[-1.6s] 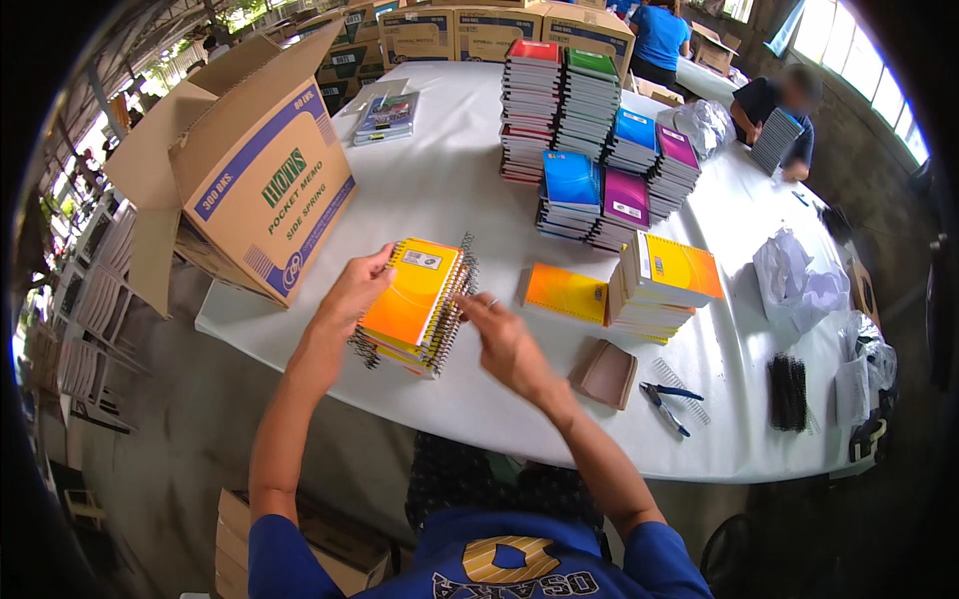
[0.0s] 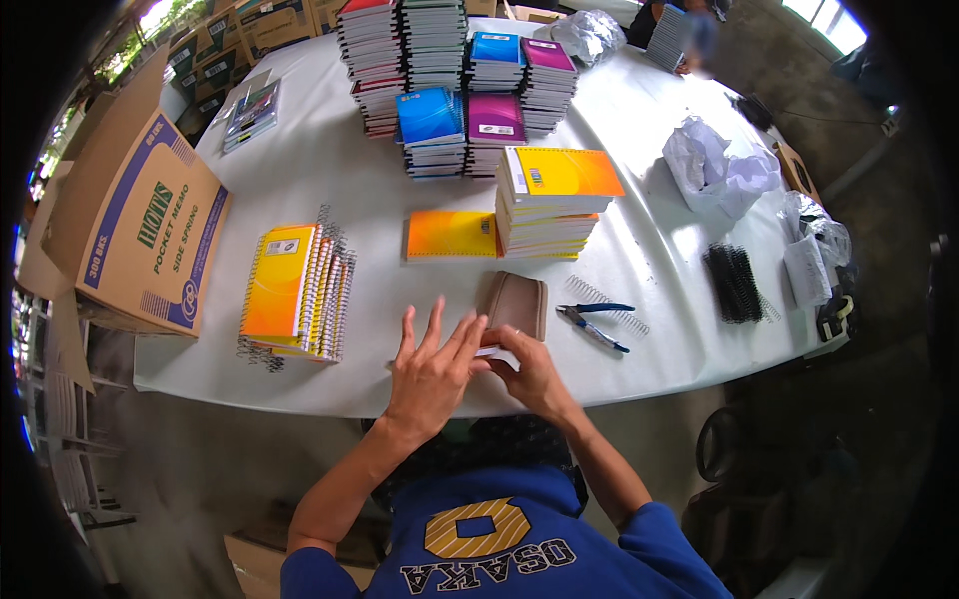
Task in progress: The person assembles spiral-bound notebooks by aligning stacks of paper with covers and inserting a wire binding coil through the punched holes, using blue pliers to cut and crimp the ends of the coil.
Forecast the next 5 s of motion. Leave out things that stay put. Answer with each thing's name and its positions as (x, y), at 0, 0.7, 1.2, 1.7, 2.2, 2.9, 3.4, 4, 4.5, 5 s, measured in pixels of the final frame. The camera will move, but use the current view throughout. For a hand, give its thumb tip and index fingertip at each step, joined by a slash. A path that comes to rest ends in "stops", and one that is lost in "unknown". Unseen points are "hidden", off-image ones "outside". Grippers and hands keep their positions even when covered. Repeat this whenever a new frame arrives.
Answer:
blue pliers: (590, 319) (590, 319) (590, 319) (590, 319) (590, 319) (590, 319) (612, 339) (499, 366) (619, 317) (613, 330)
brown pad: (517, 305) (517, 305) (517, 305) (517, 305) (517, 305) (517, 305) (517, 305) (517, 305) (517, 305) (498, 317)
black wire binding coil: (607, 304) (534, 340) (526, 347) (524, 354) (518, 354) (520, 358) (522, 340) (532, 329) (525, 383) (536, 367)
left hand: (478, 367)/(483, 313) (480, 355)/(482, 309) (499, 365)/(506, 315) (491, 368)/(498, 323) (488, 369)/(491, 326) (479, 367)/(493, 330) (486, 359)/(490, 308) (476, 354)/(484, 305) (475, 391)/(497, 331) (447, 365)/(454, 288)
right hand: (486, 359)/(483, 342) (515, 350)/(509, 335) (514, 356)/(514, 334) (517, 373)/(511, 343) (511, 358)/(502, 341) (542, 335)/(538, 317) (596, 348)/(602, 311) (490, 378)/(511, 368) (588, 329)/(603, 305) (512, 348)/(483, 331)

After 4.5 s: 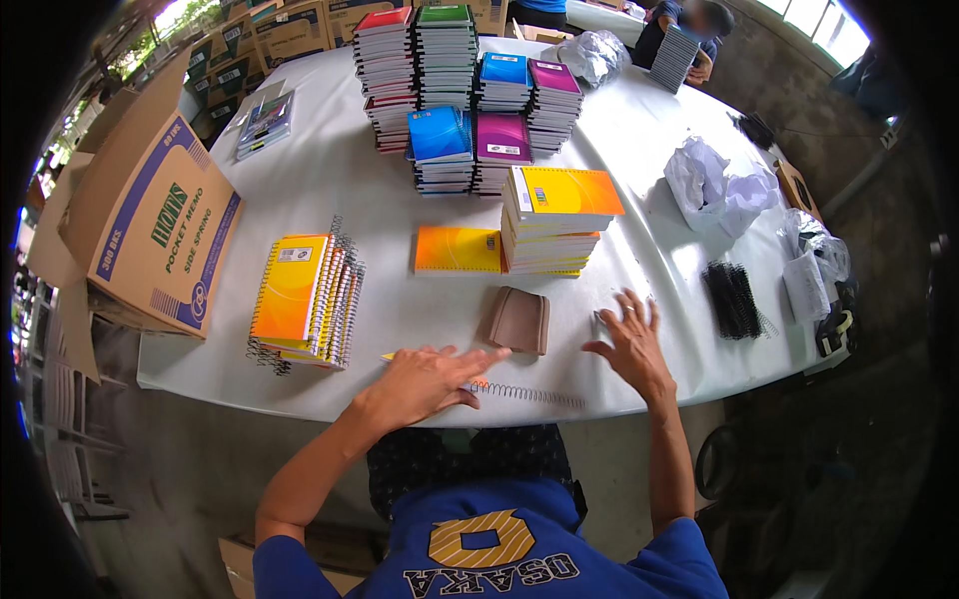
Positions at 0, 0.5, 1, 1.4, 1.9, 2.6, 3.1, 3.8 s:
yellow-orange notebook: (437, 374) (440, 360) (445, 357) (446, 352) (454, 354) (456, 358) (444, 356) (459, 371)
brown pad: (518, 320) (498, 329) (495, 339) (482, 331) (477, 330) (452, 340) (456, 342) (468, 349)
black wire binding coil: (524, 394) (535, 379) (522, 367) (504, 357) (495, 348) (485, 359) (485, 366) (485, 376)
left hand: (475, 401)/(498, 343) (449, 376)/(457, 301) (454, 368)/(457, 298) (449, 360)/(428, 279) (448, 359)/(408, 286) (448, 361)/(400, 288) (418, 359)/(431, 318) (435, 362)/(424, 303)
right hand: (587, 343)/(601, 320) (512, 359)/(484, 343) (513, 354)/(483, 335) (502, 345)/(475, 331) (488, 341)/(467, 326) (469, 347)/(446, 330) (486, 367)/(449, 346) (485, 360)/(463, 340)

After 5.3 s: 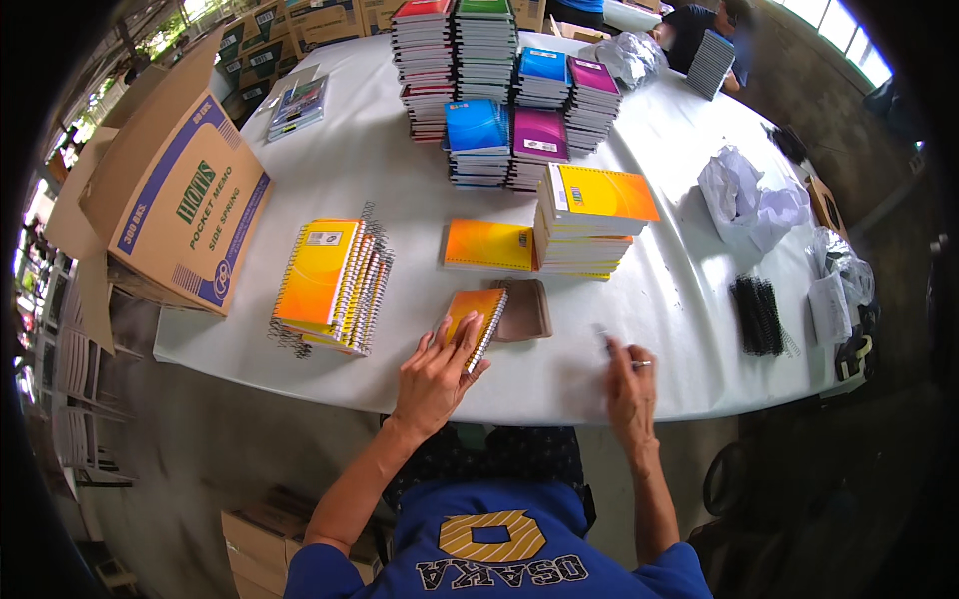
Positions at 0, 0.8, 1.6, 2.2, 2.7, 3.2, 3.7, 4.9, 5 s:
yellow-orange notebook: (470, 325) (400, 279) (313, 267) stops
yellow-orange notebook: (490, 244) (490, 244) (489, 247) (491, 359) (492, 366) (500, 366) (491, 365) (484, 358) (483, 358)
blue pliers: (613, 347) (585, 335) (635, 329) stops
black wire binding coil: (487, 329) (419, 283) (344, 267) stops
black wire binding coil: hidden hidden hidden hidden hidden hidden (689, 288) (551, 360) (552, 359)
left hand: (484, 359)/(479, 315) (411, 328)/(393, 267) (432, 384)/(429, 335) (468, 367)/(489, 328) (519, 379)/(524, 322) (509, 373)/(523, 326) (509, 371)/(517, 320) (511, 366)/(526, 320) (512, 367)/(527, 320)
right hand: (610, 372)/(614, 342) (583, 345)/(573, 323) (499, 277)/(495, 267) (523, 354)/(526, 329) (532, 373)/(538, 347) (747, 295)/(749, 292) (680, 299)/(676, 286) (548, 370)/(541, 351) (548, 369)/(544, 352)

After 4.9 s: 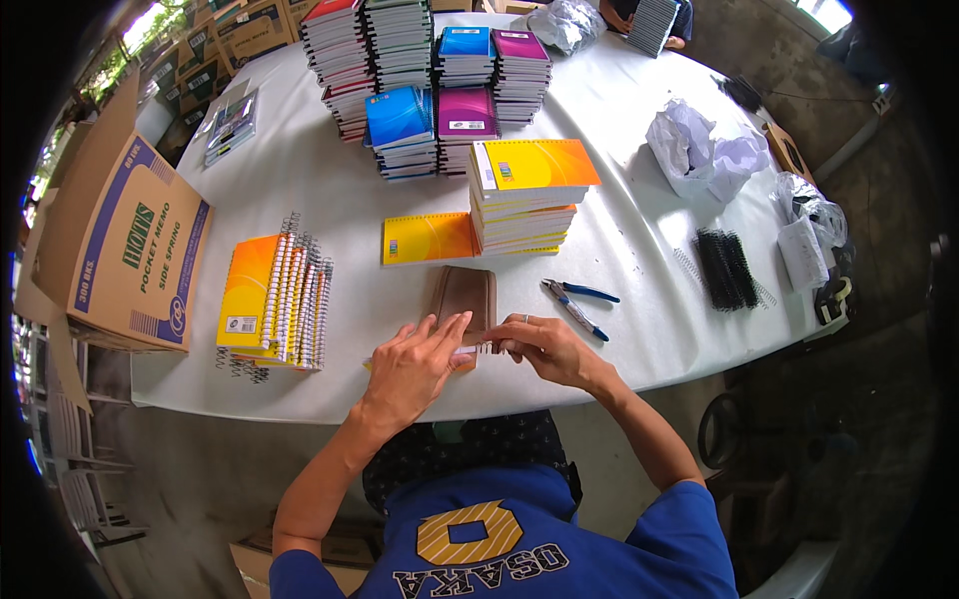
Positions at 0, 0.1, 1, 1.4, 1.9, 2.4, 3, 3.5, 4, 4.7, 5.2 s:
yellow-orange notebook: (427, 358) (426, 358) (428, 359) (430, 361) (429, 356) (427, 356) (435, 354) (411, 319) (414, 316) (245, 252) (241, 265)
blue pliers: (577, 302) (577, 302) (577, 302) (577, 302) (577, 302) (577, 302) (577, 302) (577, 297) (460, 376) (596, 277) (586, 298)
brown pad: (465, 301) (465, 301) (497, 328) (483, 334) (475, 338) (443, 334) (447, 312) (489, 310) stops
black wire binding coil: (502, 347) (504, 346) (507, 345) (520, 360) (502, 356) (466, 356) (445, 347) (432, 324) (431, 315) (254, 256) (218, 255)
left hand: (462, 360)/(469, 310) (464, 360)/(471, 310) (446, 367)/(443, 298) (451, 368)/(445, 295) (438, 367)/(428, 291) (427, 361)/(379, 281) (418, 365)/(402, 307) (435, 361)/(411, 312) (431, 354)/(407, 309) (259, 305)/(230, 246) (177, 303)/(200, 218)
right hand: (501, 358)/(490, 340) (501, 357)/(493, 340) (517, 331)/(491, 326) (528, 338)/(488, 330) (504, 341)/(471, 332) (481, 340)/(454, 329) (476, 329)/(456, 313) (579, 321)/(587, 282) (471, 392)/(457, 355) (600, 287)/(599, 266) (296, 296)/(275, 242)

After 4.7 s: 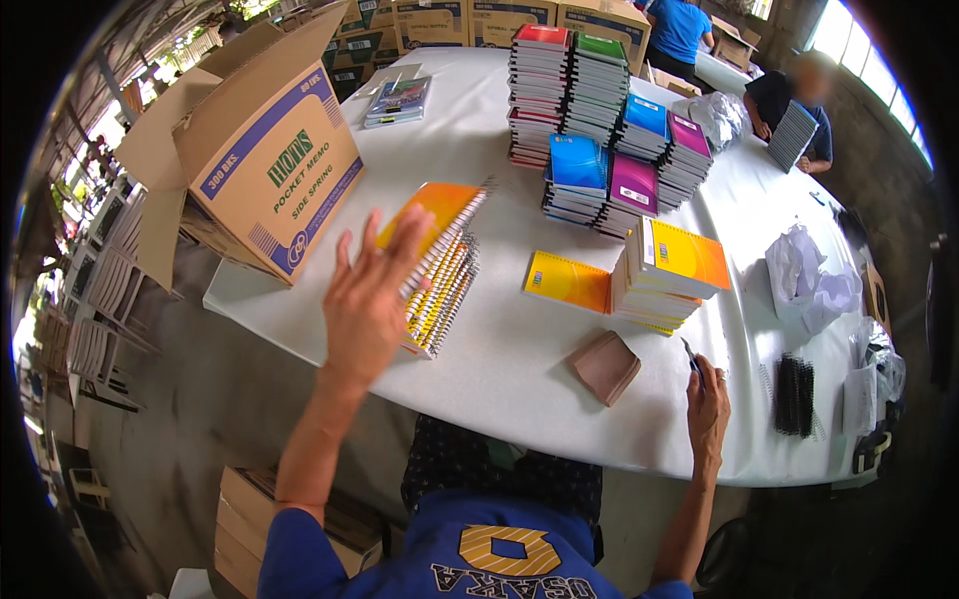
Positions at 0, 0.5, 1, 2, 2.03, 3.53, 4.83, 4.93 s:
yellow-orange notebook: (430, 228) (425, 238) (413, 269) (401, 269) stops
yellow-orange notebook: (568, 282) (568, 282) (568, 282) (530, 367) (534, 371) (524, 350) (530, 379) (530, 379)
black wire binding coil: (450, 237) (418, 220) (378, 263) (370, 259) stops
left hand: (420, 280)/(424, 217) (347, 241)/(389, 175) (390, 249)/(395, 230) (525, 369)/(502, 304) (523, 379)/(515, 316) (584, 380)/(581, 350) (558, 396)/(566, 351) (558, 396)/(566, 350)
right hand: (693, 377)/(699, 358) (466, 288)/(463, 232) (533, 282)/(510, 250) (552, 366)/(552, 355) (566, 367)/(556, 356) (393, 345)/(398, 335) (602, 388)/(595, 371) (595, 389)/(588, 373)

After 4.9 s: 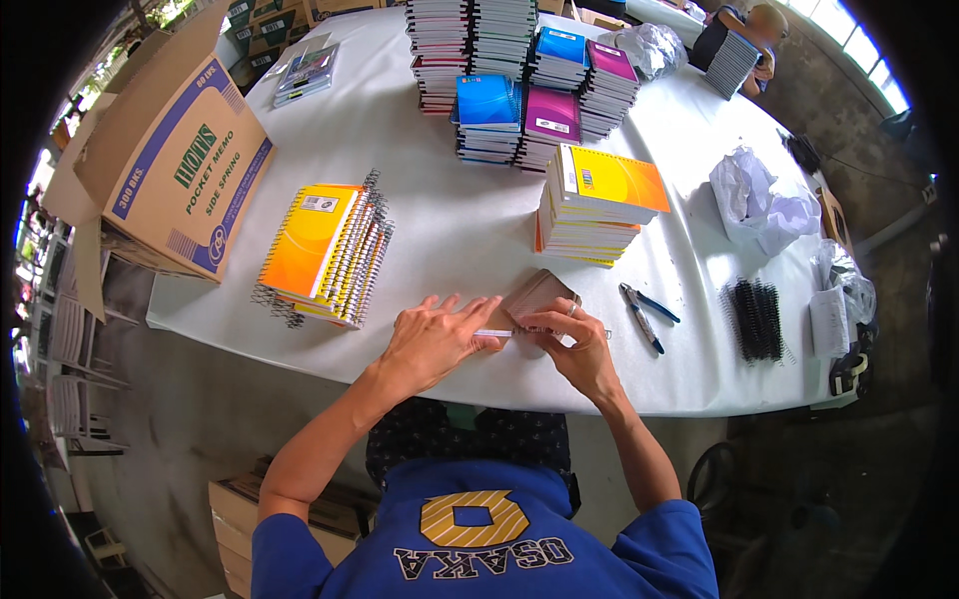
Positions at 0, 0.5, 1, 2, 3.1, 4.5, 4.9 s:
yellow-orange notebook: (462, 332) (455, 327) (447, 337) (444, 326) (468, 329) (475, 293) (471, 292)
blue pliers: (644, 311) (644, 311) (644, 311) (644, 311) (644, 311) (504, 355) (488, 350)
brown pad: (539, 301) (539, 301) (539, 301) (497, 309) (487, 302) (559, 297) (559, 297)
black wire binding coil: (560, 332) (536, 329) (526, 343) (525, 337) (492, 326) (486, 288) (480, 286)
left hand: (495, 346)/(497, 296) (499, 344)/(502, 291) (503, 352)/(513, 306) (476, 343)/(474, 268) (461, 332)/(422, 252) (470, 323)/(464, 279) (468, 318)/(459, 274)
right hand: (535, 334)/(523, 318) (527, 340)/(529, 321) (526, 344)/(526, 335) (527, 319)/(502, 311) (511, 312)/(490, 304) (521, 375)/(519, 336) (492, 373)/(493, 329)

